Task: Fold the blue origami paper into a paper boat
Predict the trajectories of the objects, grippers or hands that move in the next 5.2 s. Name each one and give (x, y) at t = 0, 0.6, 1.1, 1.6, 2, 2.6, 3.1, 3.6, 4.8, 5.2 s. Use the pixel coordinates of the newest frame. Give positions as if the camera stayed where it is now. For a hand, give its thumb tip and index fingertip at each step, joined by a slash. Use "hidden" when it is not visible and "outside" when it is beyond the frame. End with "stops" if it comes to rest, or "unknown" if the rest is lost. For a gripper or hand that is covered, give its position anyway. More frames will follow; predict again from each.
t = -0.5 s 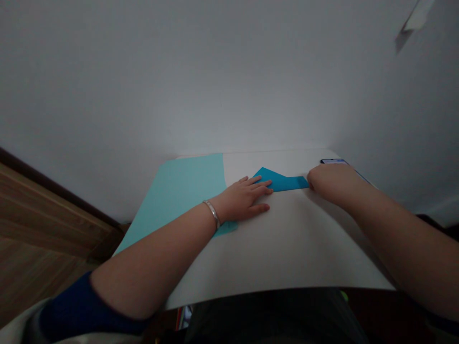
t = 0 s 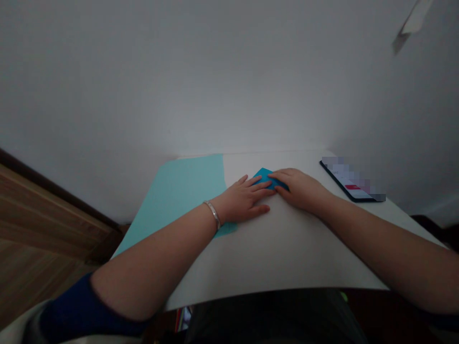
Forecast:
left hand: (269, 209)/(275, 192) (269, 200)/(261, 199) (254, 196)/(247, 203) (244, 196)/(242, 201) (252, 190)/(244, 193) (252, 185)/(244, 166) (258, 189)/(250, 181) (256, 188)/(258, 185) (266, 197)/(258, 196) (266, 196)/(259, 195)
right hand: (277, 185)/(270, 176) (283, 182)/(272, 171) (282, 180)/(272, 168) (287, 179)/(277, 168) (296, 178)/(284, 167) (281, 184)/(280, 167) (281, 184)/(278, 157) (287, 176)/(283, 171) (279, 195)/(274, 190) (274, 195)/(274, 195)

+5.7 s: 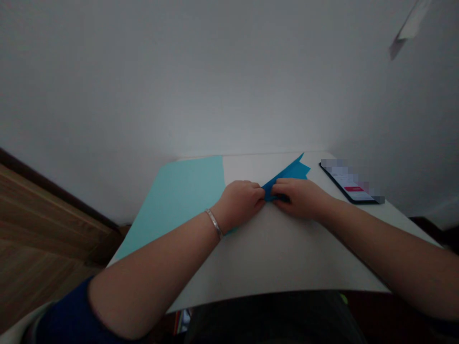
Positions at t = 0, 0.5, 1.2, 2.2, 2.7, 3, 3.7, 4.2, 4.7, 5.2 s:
blue origami paper: (274, 183) (275, 183) (279, 179) (281, 177) (280, 179) (273, 188) (276, 192) (276, 190) (275, 179) (278, 182)
left hand: (263, 200)/(257, 202) (264, 201)/(258, 201) (262, 199)/(260, 197) (264, 203)/(259, 204) (265, 202)/(260, 203) (264, 202)/(259, 204) (264, 203)/(258, 204) (264, 202)/(260, 203) (265, 205)/(266, 204) (270, 205)/(267, 202)
right hand: (276, 200)/(275, 200) (272, 197)/(278, 200) (274, 198)/(278, 199) (279, 197)/(277, 197) (278, 199)/(271, 203) (282, 202)/(280, 204) (291, 202)/(291, 205) (281, 198)/(273, 197) (280, 195)/(279, 198) (288, 183)/(293, 178)

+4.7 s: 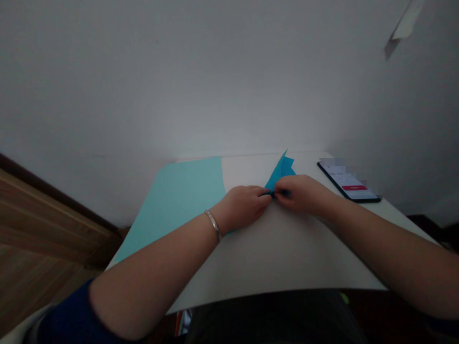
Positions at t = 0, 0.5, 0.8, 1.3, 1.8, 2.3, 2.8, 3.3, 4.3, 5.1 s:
blue origami paper: (274, 180) (277, 182) (273, 186) (271, 187) (266, 192) (264, 192) (264, 189) (250, 182) (268, 193) (254, 178)
left hand: (264, 206)/(266, 204) (270, 206)/(266, 203) (265, 205)/(272, 192) (265, 201)/(270, 186) (265, 202)/(263, 160) (256, 194)/(261, 162) (262, 202)/(267, 192) (273, 207)/(279, 203) (261, 204)/(271, 189) (263, 199)/(271, 192)
right hand: (280, 195)/(278, 198) (287, 183)/(292, 179) (283, 184)/(285, 180) (280, 180)/(275, 173) (274, 200)/(264, 172) (272, 204)/(260, 181) (277, 200)/(259, 180) (280, 192)/(265, 185) (287, 195)/(274, 192) (283, 205)/(271, 197)

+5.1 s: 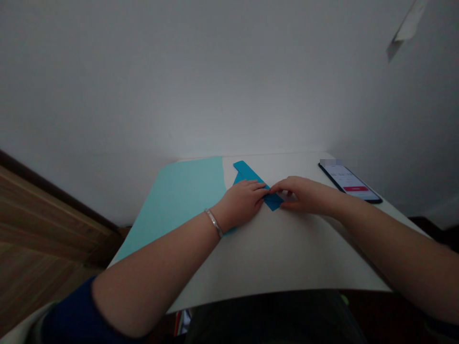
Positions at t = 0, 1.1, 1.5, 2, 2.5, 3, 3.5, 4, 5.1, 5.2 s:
left hand: (263, 199)/(271, 192) (267, 203)/(270, 197) (266, 202)/(270, 198) (264, 203)/(268, 204) (263, 205)/(268, 205) (265, 209)/(274, 207) (268, 207)/(277, 204) (268, 209)/(282, 207) (266, 209)/(275, 209) (266, 209)/(275, 208)
right hand: (282, 205)/(270, 197) (272, 204)/(270, 200) (273, 204)/(271, 200) (277, 202)/(284, 205) (278, 201)/(284, 204) (279, 201)/(283, 203) (283, 203)/(288, 202) (284, 208)/(286, 204) (287, 205)/(293, 205) (285, 205)/(291, 205)

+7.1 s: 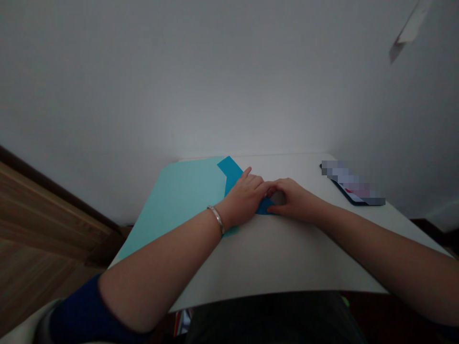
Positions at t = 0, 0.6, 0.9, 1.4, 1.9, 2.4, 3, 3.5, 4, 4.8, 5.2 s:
blue origami paper: (238, 179) (252, 179) (261, 184) (276, 205) (265, 193) (262, 191) (267, 192) (264, 191) (263, 191) (264, 191) (261, 187)
left hand: (262, 194)/(273, 189) (258, 177)/(233, 145) (265, 190)/(266, 167) (267, 213)/(277, 195) (275, 209)/(262, 190) (270, 202)/(257, 188) (268, 205)/(268, 195) (266, 199)/(265, 197) (263, 199)/(265, 196) (264, 201)/(265, 202) (265, 201)/(267, 201)
right hand: (269, 209)/(265, 200) (281, 192)/(283, 192) (286, 188)/(285, 188) (280, 191)/(268, 188) (278, 218)/(269, 196) (279, 200)/(276, 199) (281, 193)/(278, 192) (284, 192)/(272, 188) (275, 203)/(272, 199) (274, 198)/(276, 198) (274, 198)/(275, 198)

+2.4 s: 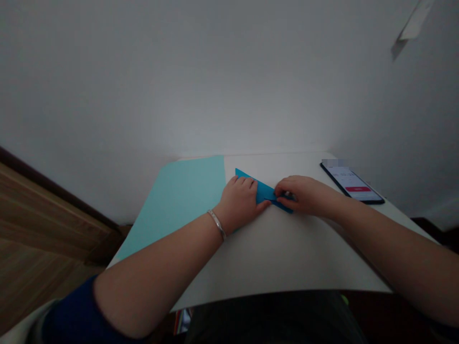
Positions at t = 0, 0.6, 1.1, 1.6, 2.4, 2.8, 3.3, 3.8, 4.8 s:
blue origami paper: (263, 191) (268, 192) (265, 191) (264, 191) (265, 191) (262, 187) (262, 186) (261, 184) (255, 181)
left hand: (271, 202)/(258, 188) (269, 206)/(270, 195) (267, 200)/(266, 197) (265, 200)/(266, 196) (265, 201)/(266, 202) (267, 202)/(269, 201) (270, 204)/(268, 205) (272, 207)/(273, 202) (273, 214)/(277, 202)
right hand: (281, 201)/(278, 199) (282, 193)/(280, 192) (286, 192)/(274, 188) (277, 203)/(274, 199) (276, 198)/(278, 198) (276, 198)/(277, 198) (282, 193)/(278, 183) (284, 191)/(285, 192) (283, 193)/(285, 194)

